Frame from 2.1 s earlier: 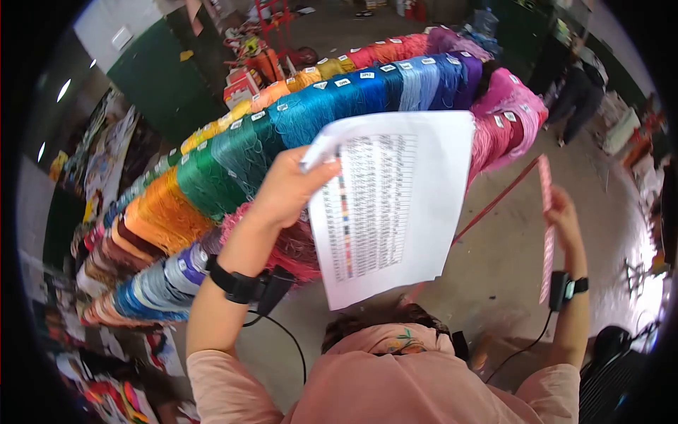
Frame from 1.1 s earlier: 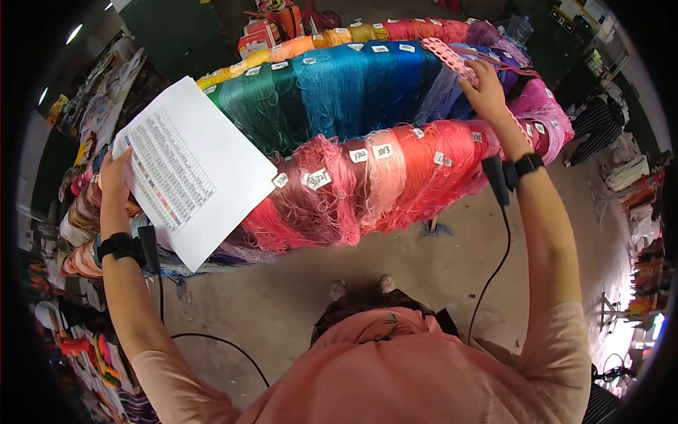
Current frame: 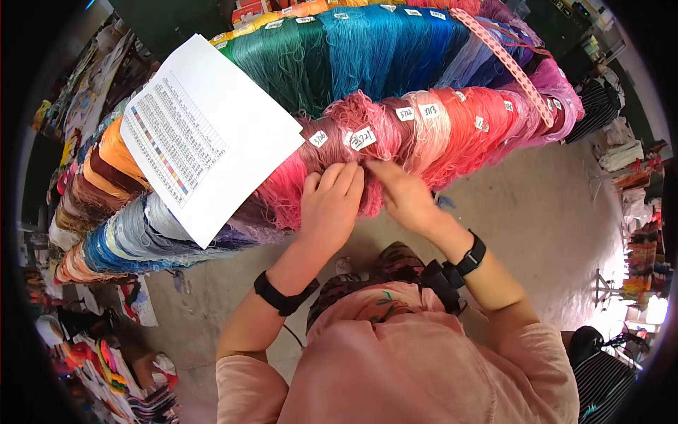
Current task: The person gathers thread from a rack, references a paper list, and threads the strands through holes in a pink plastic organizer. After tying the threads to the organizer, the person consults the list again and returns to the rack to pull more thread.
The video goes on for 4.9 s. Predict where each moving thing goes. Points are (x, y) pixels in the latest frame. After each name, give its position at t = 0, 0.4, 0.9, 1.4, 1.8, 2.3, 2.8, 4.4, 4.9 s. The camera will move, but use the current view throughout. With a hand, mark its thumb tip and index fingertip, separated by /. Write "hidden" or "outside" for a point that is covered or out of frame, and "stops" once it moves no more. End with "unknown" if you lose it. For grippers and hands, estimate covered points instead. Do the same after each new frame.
light pink thread strands: hidden hidden (357, 180) (375, 182) (375, 181) (327, 231) (326, 250) (321, 261) (376, 179)
left hand: (351, 198)/(359, 176) (336, 202)/(337, 181) (338, 224)/(341, 212) (347, 183)/(361, 177) (350, 177)/(367, 174) (311, 294)/(313, 299) (258, 331)/(260, 333) (262, 354)/(260, 354) (341, 228)/(342, 227)
right hand: (389, 186)/(375, 162) (374, 202)/(369, 194) (363, 179)/(359, 180) (396, 184)/(388, 191) (386, 201)/(380, 201) (374, 200)/(363, 195) (358, 180)/(355, 173) (351, 178)/(351, 177) (391, 192)/(384, 199)

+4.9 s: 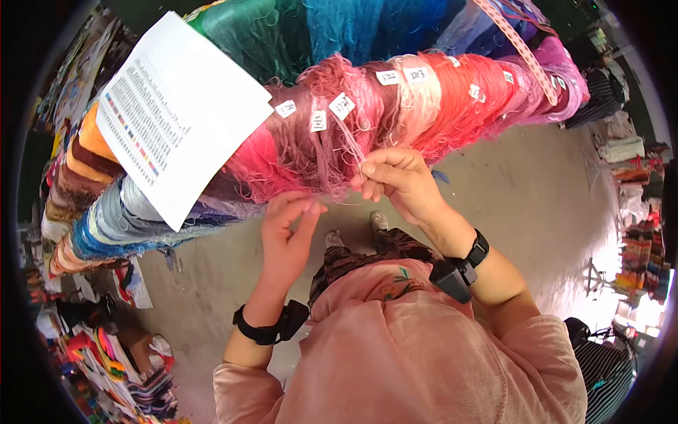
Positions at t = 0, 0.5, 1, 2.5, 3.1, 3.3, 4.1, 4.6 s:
light pink thread strands: (352, 148) (352, 169) (288, 240) (268, 281) (211, 320) (187, 332) (410, 198) (409, 205)
left hand: (312, 204)/(314, 203) (337, 145)/(354, 145) (246, 335)/(246, 337) (232, 376)/(227, 369) (211, 329)/(220, 324) (187, 334)/(202, 336) (225, 268)/(222, 258) (390, 232)/(390, 226)
right hand: (368, 164)/(360, 171) (369, 192)/(363, 195) (348, 182)/(342, 178) (369, 192)/(364, 193) (227, 299)/(208, 288) (194, 348)/(185, 333) (580, 95)/(559, 89) (430, 218)/(427, 223)

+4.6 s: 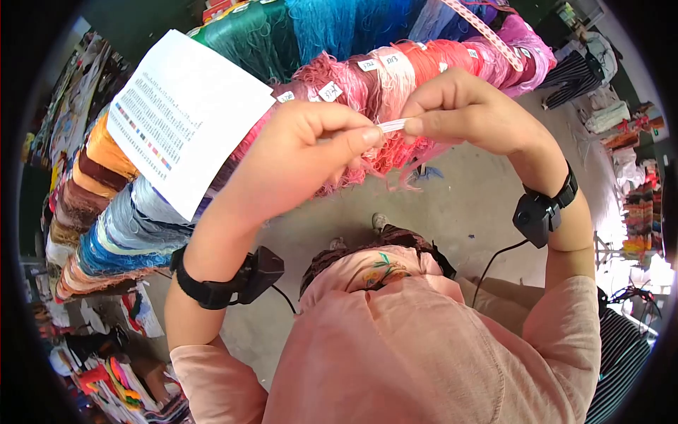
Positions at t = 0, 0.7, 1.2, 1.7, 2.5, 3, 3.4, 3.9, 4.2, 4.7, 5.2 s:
pink plastic thread organizer: (485, 30) (485, 30) (485, 30) (460, 4) (417, 96) (424, 96) (423, 84) (417, 88) (411, 91) (405, 96) (395, 98)
light pink thread strands: (392, 126) (429, 151) (516, 43) (511, 8) (450, 24) (450, 28) (448, 22) (427, 28) (420, 34) (408, 35) (275, 182)
left hand: (380, 142)/(382, 148) (431, 140)/(422, 157) (466, 98)/(465, 92) (459, 49)/(458, 45) (372, 75)/(374, 77) (360, 71)/(368, 67) (361, 66)/(368, 61) (328, 89)/(333, 81) (324, 98)/(332, 95) (356, 89)/(358, 84) (190, 331)/(192, 328)
right hand: (410, 132)/(411, 144) (442, 156)/(422, 144) (579, 21)/(572, 22) (472, 24)/(474, 11) (377, 65)/(368, 61) (379, 79)/(364, 54) (380, 70)/(370, 54) (368, 75)/(360, 56) (366, 79)/(357, 61) (367, 78)/(353, 61) (358, 89)/(339, 64)

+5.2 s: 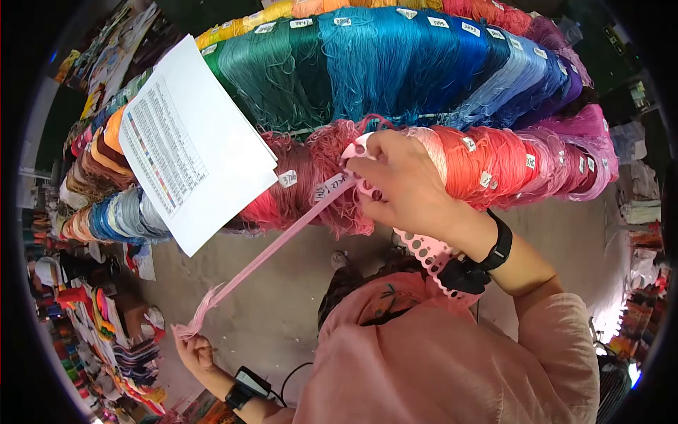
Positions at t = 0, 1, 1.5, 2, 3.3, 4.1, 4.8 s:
printed paper list: (194, 143) outside hidden (666, 226) (585, 403) outside outside
pink plastic thread organizer: (408, 228) (579, 241) (552, 301) (571, 299) (557, 392) outside outside
light pink thread strands: (270, 249) (601, 216) (552, 255) (593, 291) (563, 403) outside outside
left hand: (176, 330)/(179, 327) (413, 33)/(408, 37) unknown
right hand: (372, 196)/(357, 162) (631, 255)/(639, 245) (590, 293)/(586, 298) (601, 298)/(597, 300) (564, 406)/(562, 406) outside outside

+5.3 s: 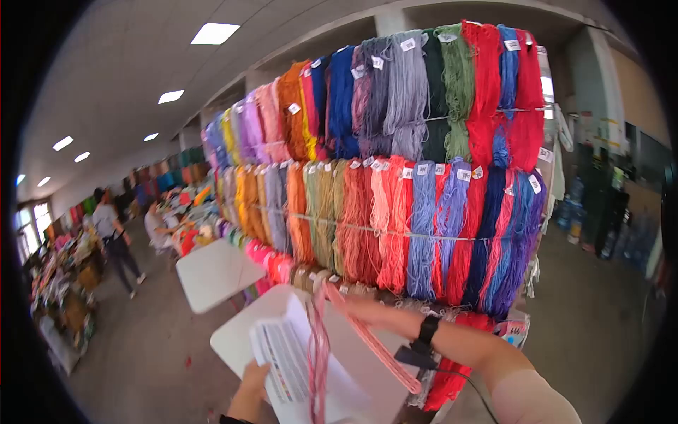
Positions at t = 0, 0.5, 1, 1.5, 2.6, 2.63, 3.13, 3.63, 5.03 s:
printed paper list: (302, 366) (292, 340) (293, 287) stops
pink plastic thread organizer: (371, 341) (333, 349) (311, 272) stops
light pink thread strands: (318, 360) (320, 362) (327, 343) stops
left hand: (269, 364)/(273, 358) (271, 333)/(274, 330) (262, 226)/(265, 225) (319, 149)/(328, 139) (308, 129)/(313, 126) (310, 126)/(315, 124) (337, 88)/(344, 91) (357, 91)/(357, 95) (222, 289)/(221, 291)
right hand: (330, 301)/(335, 305) (326, 333)/(347, 320) (345, 137)/(341, 132) (400, 118)/(404, 115) (363, 95)/(363, 95) (362, 94)/(362, 94) (360, 93)/(355, 97) (362, 102)/(357, 106) (354, 100)/(353, 98)

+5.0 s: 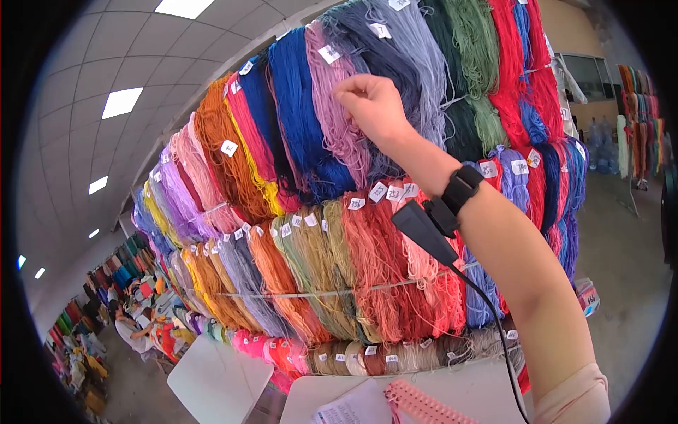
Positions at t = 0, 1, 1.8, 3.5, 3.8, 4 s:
mauve thread strands: hidden (290, 237) hidden (281, 200) (254, 291) (238, 374)
left hand: outside (263, 109)/(281, 110) outside (276, 404)/(275, 404) (246, 419)/(248, 421) (207, 345)/(214, 355)
right hand: (338, 97)/(333, 95) (345, 93)/(343, 98) (323, 98)/(336, 94) (354, 130)/(348, 128) (323, 98)/(326, 98) (322, 100)/(326, 99)

